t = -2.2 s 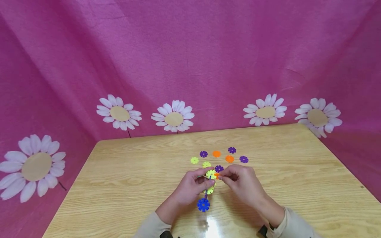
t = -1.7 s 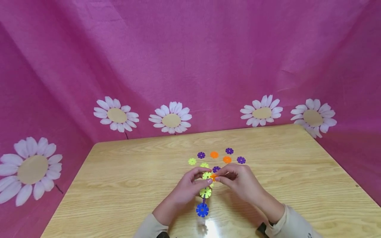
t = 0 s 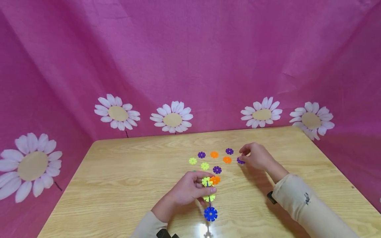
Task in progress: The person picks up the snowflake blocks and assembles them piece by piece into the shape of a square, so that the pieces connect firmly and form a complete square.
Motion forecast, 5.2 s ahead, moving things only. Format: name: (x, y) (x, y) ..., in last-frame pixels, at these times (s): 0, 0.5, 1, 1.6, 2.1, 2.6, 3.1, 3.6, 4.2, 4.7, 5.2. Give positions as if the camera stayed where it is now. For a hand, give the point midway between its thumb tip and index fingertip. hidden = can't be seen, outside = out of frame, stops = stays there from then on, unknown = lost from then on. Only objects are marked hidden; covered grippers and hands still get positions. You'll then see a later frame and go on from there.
purple snowflake block: (240, 160) (240, 160) (238, 159) (235, 159) (235, 160) (231, 163) (222, 172) (222, 173) (221, 174) stops
right hand: (240, 153) (239, 159) (239, 157) (237, 155) (235, 156) (230, 158) (224, 167) (222, 169) stops

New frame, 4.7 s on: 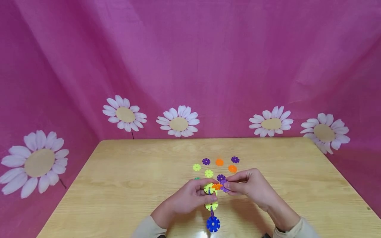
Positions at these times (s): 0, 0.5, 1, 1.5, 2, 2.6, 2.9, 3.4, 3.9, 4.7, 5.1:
blue and yellow snowflake block assembly: (212, 205) (210, 201) (210, 201) (208, 199) (209, 199) (209, 199) (208, 198) stops
orange snowflake block: (217, 186) (215, 184) (217, 184) (214, 182) stops
purple snowflake block: (225, 186) (223, 184) (225, 183) (223, 181) (223, 180) stops
orange snowflake block: (232, 169) (232, 169) (232, 169) (232, 169) (232, 169) (233, 168) (233, 168) (233, 168) (230, 172) (230, 175) (229, 177)
right hand: (226, 179) (225, 177) (230, 168) (235, 164) (233, 168) (233, 166) (234, 163) (234, 165) (231, 169) (231, 173) (231, 174)

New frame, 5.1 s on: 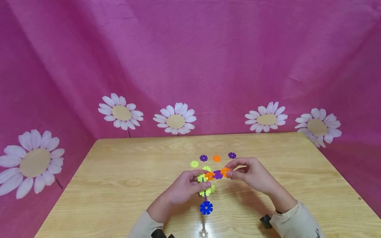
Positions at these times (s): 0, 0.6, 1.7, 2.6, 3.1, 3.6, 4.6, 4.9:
right hand: (228, 170) (227, 173) (226, 174) (225, 172) (228, 166) (234, 155) stops

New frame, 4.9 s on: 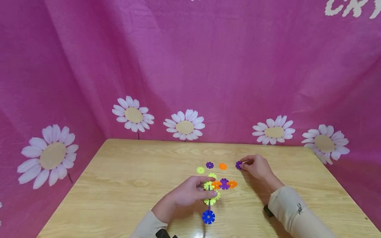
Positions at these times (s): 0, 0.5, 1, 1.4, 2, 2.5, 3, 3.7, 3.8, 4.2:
orange snowflake block: (216, 185) (216, 183) (215, 182) (214, 181) (212, 178) (214, 179) (214, 181) (211, 180) (211, 180) (214, 181)
purple snowflake block: (224, 184) (224, 183) (223, 182) (222, 180) (219, 177) (221, 178) stops
orange snowflake block: (232, 184) (232, 182) (231, 181) (229, 179) (227, 175) (228, 176) (229, 179) (226, 180) (226, 180) (229, 177)
purple snowflake block: (239, 165) (237, 167) (237, 171) (238, 173) (237, 174) (237, 175) (237, 177) (235, 179) (235, 178) (237, 175)
right hand: (240, 162) (239, 164) (239, 167) (240, 169) (239, 170) (238, 172) (238, 175) (236, 176) (235, 176) (237, 172)

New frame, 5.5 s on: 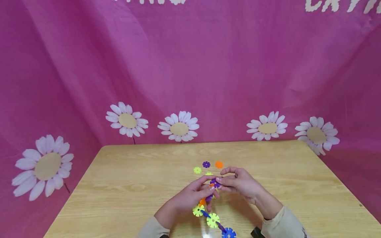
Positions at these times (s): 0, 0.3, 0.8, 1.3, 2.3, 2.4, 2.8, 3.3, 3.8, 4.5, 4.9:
blue and yellow snowflake block assembly: (213, 219) (213, 218) (212, 215) (211, 215) (211, 215) (211, 214) (212, 213) (212, 213) (217, 214) stops
purple snowflake block: (215, 183) (212, 182) (209, 179) (208, 180) (208, 179) (208, 179) stops
orange snowflake block: (219, 165) (219, 165) (219, 165) (218, 165) (221, 166) (223, 167) (223, 171) (221, 177) (217, 179) stops
left hand: (218, 180) (216, 178) (212, 175) (211, 174) (211, 174) (211, 173) (210, 173) (210, 173) (212, 173) stops
right hand: (220, 175) (222, 170) (221, 163) (219, 164) (223, 162) (224, 163) (225, 166) (223, 174) (219, 176) stops

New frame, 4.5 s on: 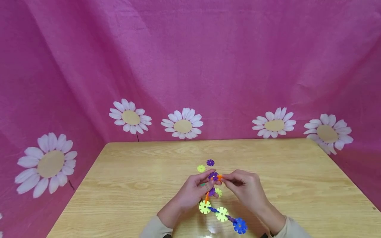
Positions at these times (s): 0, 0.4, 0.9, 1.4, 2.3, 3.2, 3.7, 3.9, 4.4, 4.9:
blue and yellow snowflake block assembly: (221, 214) (224, 215) (225, 215) (228, 215) (235, 213) (230, 209) (229, 208) stops
orange snowflake block: (207, 197) (209, 199) (209, 199) (212, 199) (217, 202) (211, 197) (210, 196) stops
right hand: (223, 177) (224, 179) (224, 180) (223, 176) (228, 170) (226, 176) (227, 174) stops

